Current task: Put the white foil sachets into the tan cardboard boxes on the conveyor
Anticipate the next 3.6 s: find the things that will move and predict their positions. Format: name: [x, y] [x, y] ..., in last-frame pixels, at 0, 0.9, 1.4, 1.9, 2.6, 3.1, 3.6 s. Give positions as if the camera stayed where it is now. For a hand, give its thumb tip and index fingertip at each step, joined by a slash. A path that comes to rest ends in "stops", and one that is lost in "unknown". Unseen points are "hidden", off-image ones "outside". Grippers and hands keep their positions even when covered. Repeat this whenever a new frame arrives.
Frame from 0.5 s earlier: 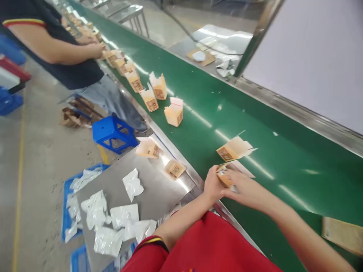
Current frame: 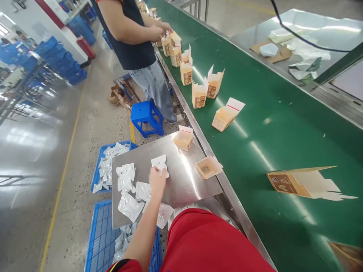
tan cardboard box: [301, 184] [357, 204] [254, 137] [254, 137] [254, 137] hidden hidden
tan cardboard box: [346, 255] [346, 255] hidden hidden [282, 150] [254, 112] [254, 112]
white foil sachet: [159, 164] outside hidden hidden hidden hidden hidden
white foil sachet: [143, 192] [143, 192] [143, 192] [157, 175] [269, 152] hidden hidden
white foil sachet: [163, 215] [163, 215] [163, 215] [163, 215] [163, 215] [163, 215] [198, 197]
left hand: [172, 171]/[167, 171] [332, 221]/[330, 175] [279, 237]/[280, 225] [159, 183]/[160, 176] [271, 168]/[247, 146] [201, 194]/[198, 191] [200, 192]/[197, 186]

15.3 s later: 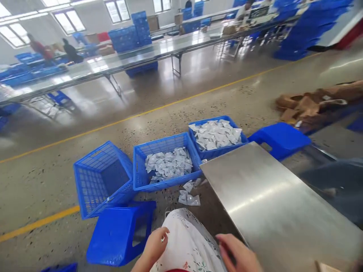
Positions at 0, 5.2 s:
left hand: [165, 239]/[171, 237] outside

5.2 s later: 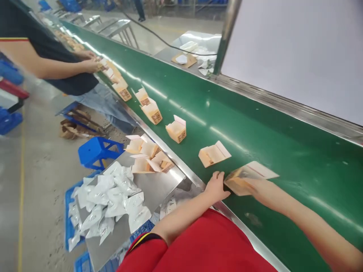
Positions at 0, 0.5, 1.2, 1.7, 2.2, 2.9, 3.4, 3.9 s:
tan cardboard box: [247, 179] [208, 162] [251, 169] [167, 153] stops
tan cardboard box: hidden hidden [191, 197] [191, 197] [191, 197] [226, 151] [160, 145] [160, 145]
tan cardboard box: hidden hidden hidden hidden hidden [344, 223] [274, 197] [214, 175]
white foil sachet: [138, 217] [136, 200] hidden hidden hidden hidden hidden hidden
white foil sachet: hidden hidden hidden hidden [136, 192] [223, 157] hidden hidden
white foil sachet: hidden hidden hidden hidden hidden [132, 178] [132, 178] [133, 189]
left hand: [231, 194]/[228, 176] [141, 210]/[144, 197] [239, 182]/[234, 163] [153, 183]/[149, 179] [137, 203]/[132, 182] [223, 173]/[207, 154] [161, 183]/[162, 178] [131, 195]/[135, 189]
right hand: [250, 176]/[250, 182] [216, 188]/[215, 184] [245, 185]/[235, 176] unknown

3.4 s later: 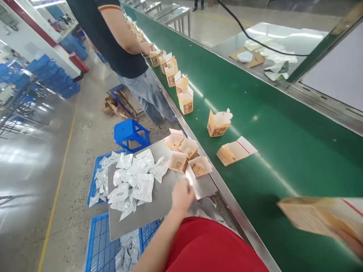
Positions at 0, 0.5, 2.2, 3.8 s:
tan cardboard box: outside [343, 230] [343, 230] hidden
white foil sachet: [160, 169] [164, 182] hidden hidden
left hand: [194, 186]/[194, 181] [162, 188]/[167, 183] [255, 205]/[266, 215] [139, 175]/[136, 165]

